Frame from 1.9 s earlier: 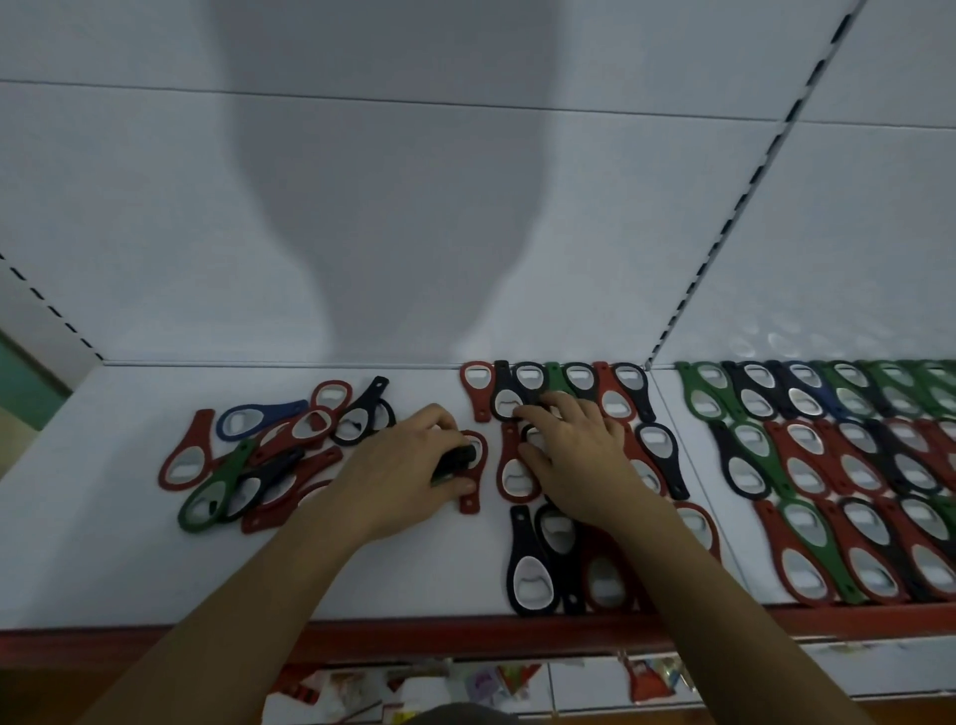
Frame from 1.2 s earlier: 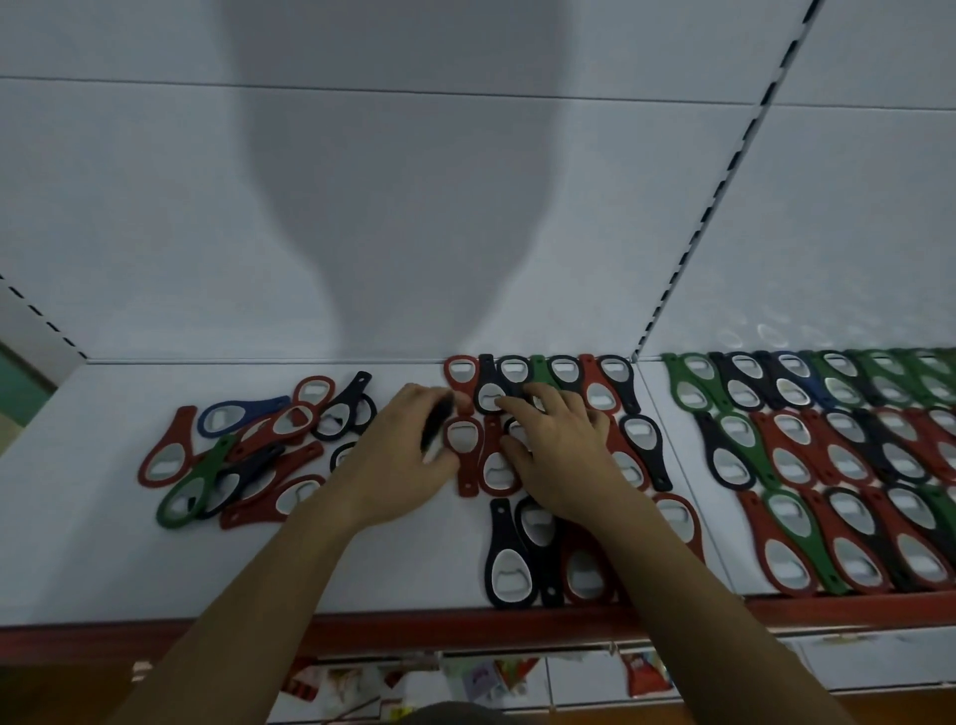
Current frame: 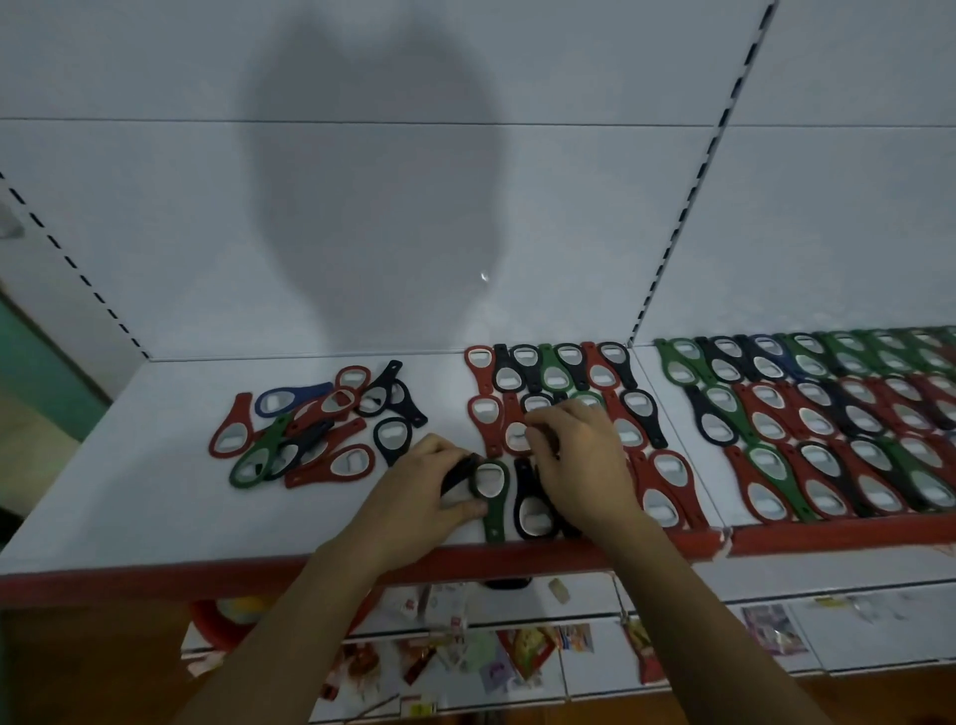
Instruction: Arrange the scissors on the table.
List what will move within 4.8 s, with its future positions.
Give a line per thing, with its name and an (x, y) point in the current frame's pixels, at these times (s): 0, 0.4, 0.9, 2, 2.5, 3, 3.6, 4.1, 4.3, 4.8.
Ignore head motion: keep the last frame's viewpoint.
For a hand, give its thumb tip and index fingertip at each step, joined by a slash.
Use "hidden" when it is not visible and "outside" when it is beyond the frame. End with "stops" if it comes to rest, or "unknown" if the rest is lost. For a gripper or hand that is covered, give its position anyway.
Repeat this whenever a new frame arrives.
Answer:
black bottle opener: (393, 439) (393, 439) (393, 439) (393, 439) (393, 439) (393, 439) (393, 439) (402, 414) (400, 415) (403, 407)
black bottle opener: (403, 402) (403, 402) (403, 402) (403, 402) (403, 402) (403, 402) (403, 402) (403, 402) (403, 402) (342, 372)
black bottle opener: (459, 472) (462, 476) (460, 474) (405, 360) (439, 373) (445, 383) (396, 386) (312, 318) (352, 365) (354, 366)
left hand: (491, 500)/(482, 458) (497, 512)/(483, 468) (497, 505)/(483, 457) (403, 361)/(423, 369) (449, 378)/(452, 364) (457, 390)/(465, 362) (395, 398)/(399, 384) (327, 331)/(339, 331) (354, 386)/(352, 378) (360, 394)/(351, 368)
right hand: (531, 429)/(529, 416) (532, 442)/(539, 415) (534, 441)/(541, 413) (460, 340)/(446, 340) (507, 365)/(492, 345) (504, 367)/(496, 345) (420, 395)/(436, 403) (401, 400)/(408, 390) (395, 401)/(398, 391) (403, 389)/(407, 383)

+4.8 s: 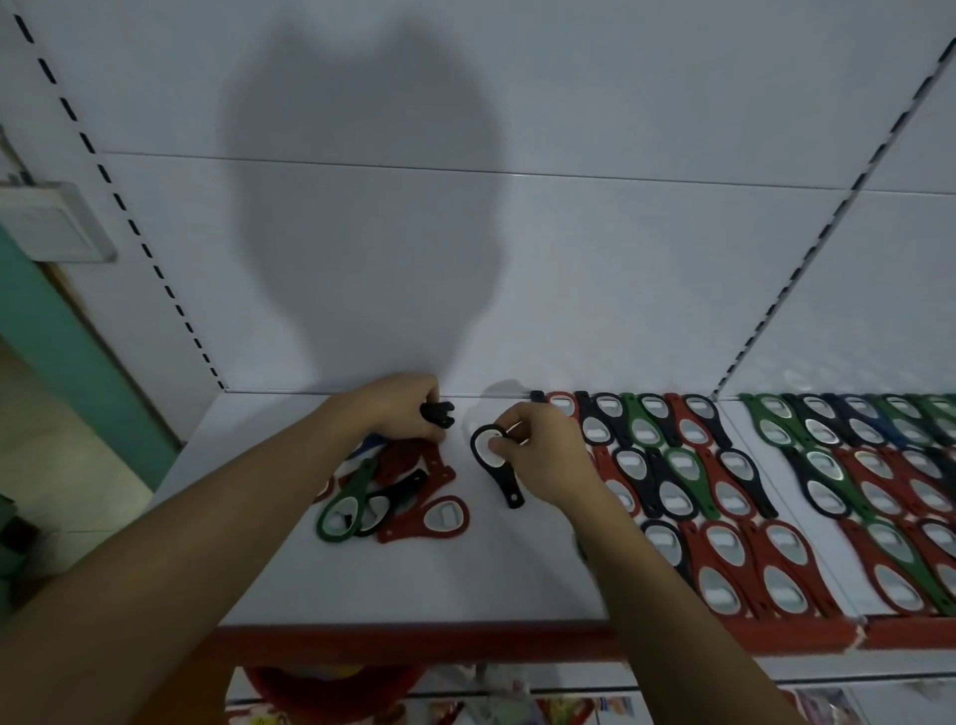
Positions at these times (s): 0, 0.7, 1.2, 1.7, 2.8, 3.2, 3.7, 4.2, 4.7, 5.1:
black bottle opener: (496, 457) (543, 481) (555, 492) stops
black bottle opener: (438, 419) (489, 386) hidden hidden (551, 561) (573, 581) stops
black bottle opener: (436, 408) (473, 392) (531, 485) (538, 492) (499, 535) (520, 565) (531, 565) (528, 512) (531, 483) (504, 437)
left hand: (443, 438)/(432, 409) (501, 399)/(484, 421) (558, 506)/(549, 461) (564, 504)/(559, 455) (528, 557)/(536, 536) (559, 592)/(559, 536) (574, 599)/(568, 546) (551, 515)/(543, 506) (552, 506)/(558, 481) (529, 448)/(548, 432)
right hand: (495, 437)/(500, 432) (574, 499)/(552, 490) (590, 464)/(583, 449) (591, 463)/(584, 448) (556, 499)/(542, 488) (583, 528)/(563, 502) (618, 549)/(608, 527) (631, 538)/(614, 523) (601, 477)/(589, 460) (554, 418)/(545, 431)

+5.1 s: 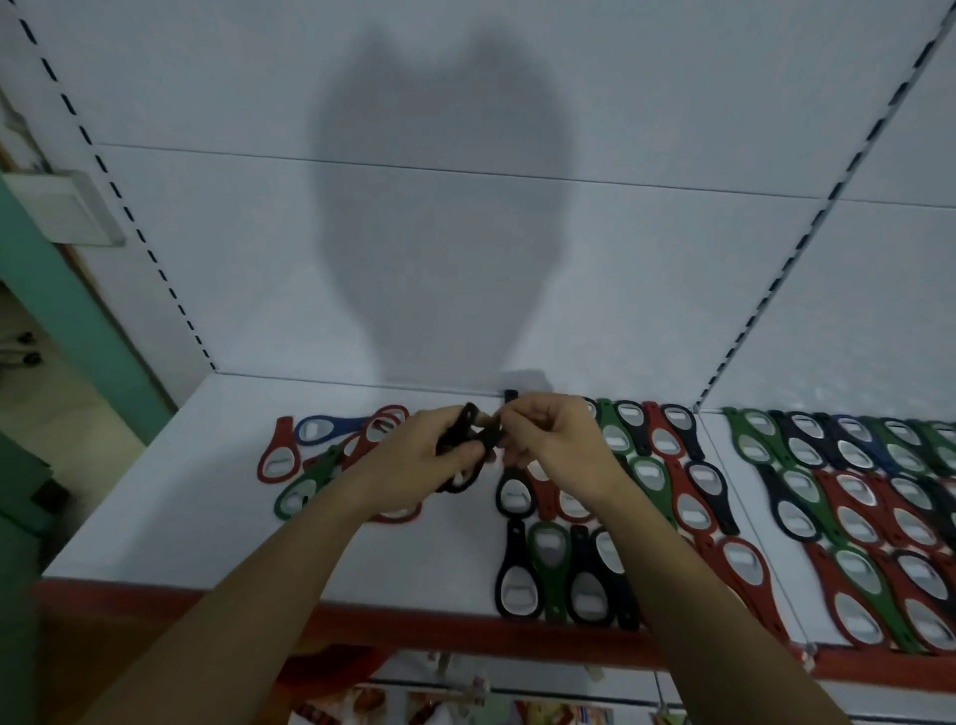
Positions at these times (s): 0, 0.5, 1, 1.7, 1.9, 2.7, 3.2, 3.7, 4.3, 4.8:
black bottle opener: (475, 456) (482, 405) stops
black bottle opener: (456, 429) (431, 388) (464, 408) (460, 468) (463, 471) (494, 479) (477, 477) (460, 475) stops
blue bottle opener: (324, 429) (324, 429) (324, 429) (324, 429) (324, 429) (324, 429) (324, 429) (372, 407) (361, 400) (385, 390)
dark navy bottle opener: (344, 486) (344, 486) (344, 486) (344, 486) (344, 486) (344, 486) (344, 486) (354, 459) (366, 481) (366, 481)
green bottle opener: (305, 486) (305, 486) (305, 486) (305, 486) (305, 486) (305, 486) (305, 486) (324, 443) (312, 389) (288, 448)
red bottle opener: (279, 454) (279, 454) (279, 454) (279, 454) (279, 454) (279, 454) hidden hidden (335, 397) (340, 392)
bunch of red bottle openers: (379, 431) (379, 431) (379, 431) (379, 431) (379, 431) (379, 431) (379, 431) (390, 431) (362, 447) (362, 447)
left hand: (478, 442)/(497, 427) (450, 404)/(456, 392) (488, 431)/(487, 409) (452, 479)/(471, 486) (470, 486)/(479, 454) (492, 488)/(498, 459) (375, 534)/(341, 401) (352, 493)/(368, 413) (325, 401)/(340, 395) (342, 402)/(362, 404)
right hand: (508, 415)/(496, 426) (476, 429)/(474, 429) (525, 427)/(528, 408) (546, 444)/(529, 425) (533, 453)/(531, 424) (525, 466)/(527, 436) (422, 464)/(428, 429) (394, 451)/(402, 393) (391, 438)/(407, 409) (362, 383)/(371, 360)

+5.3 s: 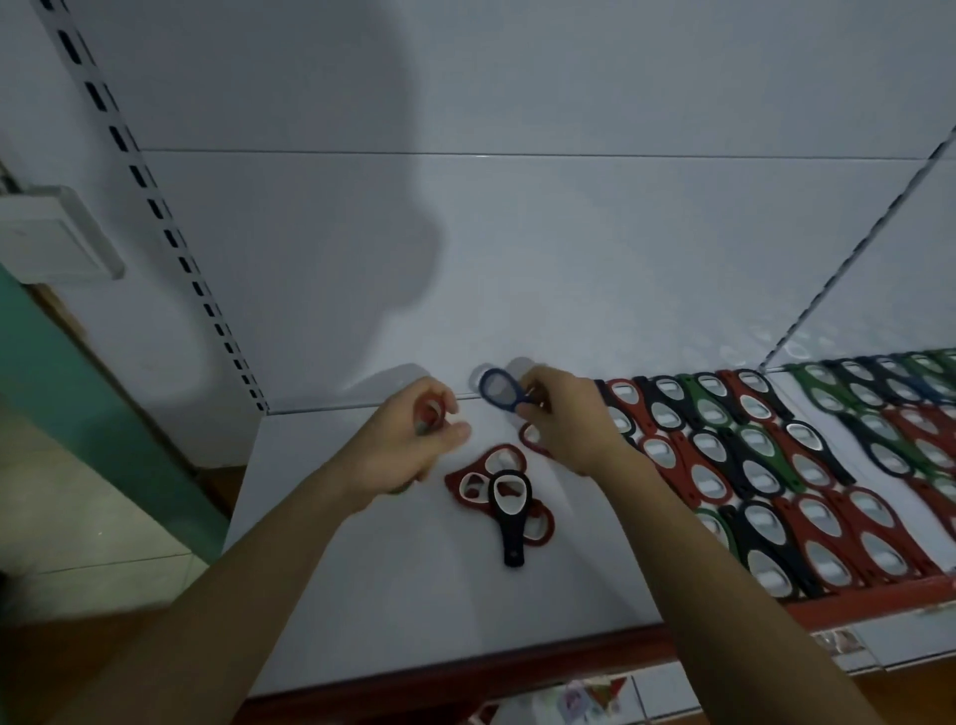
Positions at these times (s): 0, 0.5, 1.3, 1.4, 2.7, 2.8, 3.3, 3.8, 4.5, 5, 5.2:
blue bottle opener: (505, 392) (537, 426) (576, 427) (559, 432) (643, 539) (636, 551) (650, 561) (663, 559) stops
dark navy bottle opener: (511, 508) (503, 496) (499, 447) (483, 425) (555, 480) hidden hidden hidden (632, 421) (555, 419) (558, 419)
bunch of red bottle openers: (481, 478) (486, 500) (473, 463) (472, 477) (566, 528) (570, 495) (623, 564) (634, 561) (527, 458) (529, 418) (547, 427)
left hand: (464, 431)/(455, 417) (526, 527)/(487, 464) (498, 475)/(489, 464) (504, 456)/(514, 444) (606, 482)/(585, 470) (617, 503)/(597, 477) (671, 598)/(644, 539) (683, 594)/(662, 537) (535, 478)/(552, 432) (551, 427)/(543, 402) (564, 433)/(558, 412)
right hand: (523, 406)/(520, 396) (555, 448)/(560, 441) (548, 442)/(554, 444) (532, 449)/(537, 439) (641, 545)/(643, 492) (638, 557)/(637, 505) (697, 532)/(686, 509) (700, 527)/(690, 506) (656, 409)/(660, 406) (608, 420)/(596, 403) (617, 431)/(600, 400)

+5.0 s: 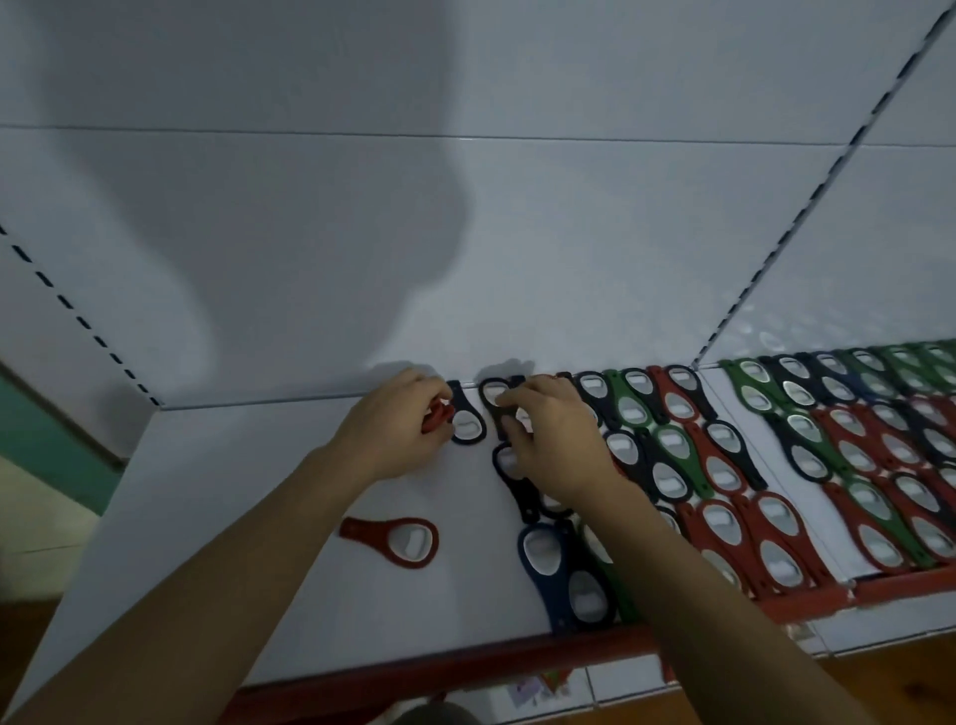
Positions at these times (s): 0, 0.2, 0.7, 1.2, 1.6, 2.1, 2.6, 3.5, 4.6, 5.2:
red bottle opener: (397, 540) (397, 540) (397, 540) (403, 526) (463, 496) (485, 494) stops
bunch of red bottle openers: (436, 416) (458, 425) (466, 421) (346, 415) (419, 489) (465, 505) (467, 503) (479, 525) (394, 551) (465, 594)
red bottle opener: hidden hidden hidden hidden hidden hidden hidden hidden (476, 595) (500, 596)
left hand: (454, 426)/(451, 399) (471, 432)/(468, 409) (481, 432)/(478, 407) (375, 419)/(368, 428) (449, 497)/(440, 478) (488, 509)/(488, 485) (491, 504)/(489, 484) (509, 529)/(507, 504) (429, 560)/(423, 538) (509, 621)/(506, 564)
right hand: (513, 420)/(504, 402) (526, 431)/(513, 397) (528, 434)/(511, 403) (404, 545)/(414, 508) (491, 454)/(493, 462) (529, 456)/(519, 429) (553, 482)/(520, 440) (550, 576)/(538, 532) (487, 629)/(477, 602) (542, 526)/(531, 485)

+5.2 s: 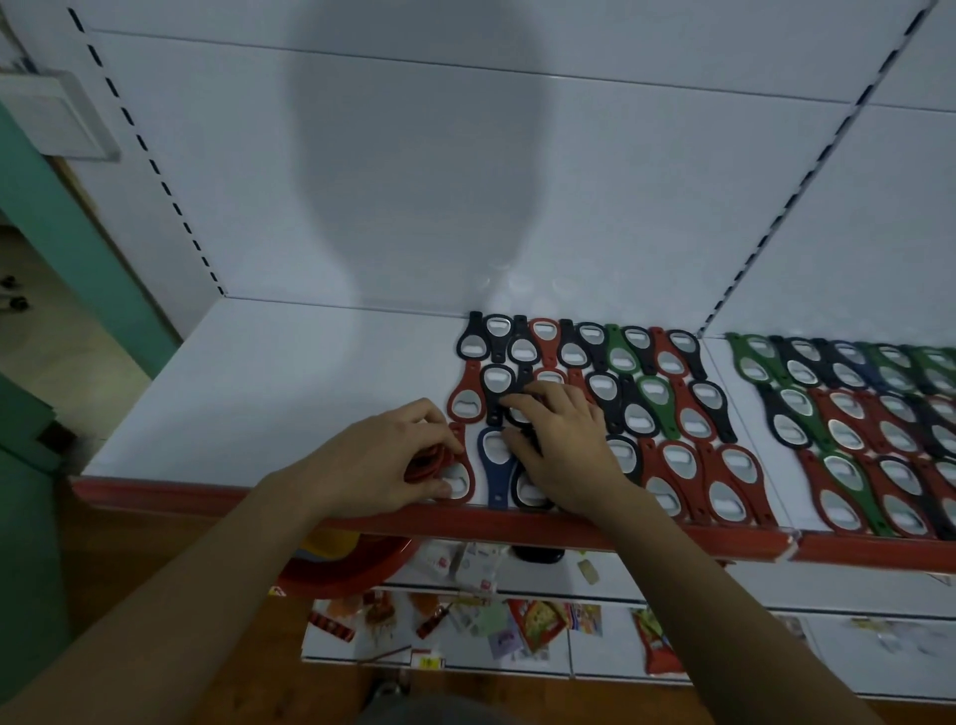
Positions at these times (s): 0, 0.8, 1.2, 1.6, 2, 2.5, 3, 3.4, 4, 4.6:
bunch of red bottle openers: (427, 460) (433, 424) (446, 431) (440, 387) (394, 340) (394, 324) (434, 332) (426, 318) (381, 356) (413, 395)
red bottle opener: hidden hidden hidden hidden (438, 355) (429, 329) (451, 327) (444, 320) stops
left hand: (459, 487)/(468, 448) (463, 427)/(461, 383) (470, 440)/(473, 385) (456, 409)/(472, 349) (409, 327)/(421, 325) (410, 334)/(411, 309) (450, 337)/(448, 315) (429, 331)/(449, 291) (402, 367)/(410, 345) (439, 406)/(444, 367)
right hand: (508, 429)/(507, 397) (499, 432)/(487, 414) (512, 425)/(503, 406) (496, 390)/(492, 358) (472, 329)/(475, 329) (437, 337)/(450, 326) (480, 344)/(492, 319) (459, 306)/(466, 294) (433, 347)/(442, 344) (470, 370)/(473, 347)

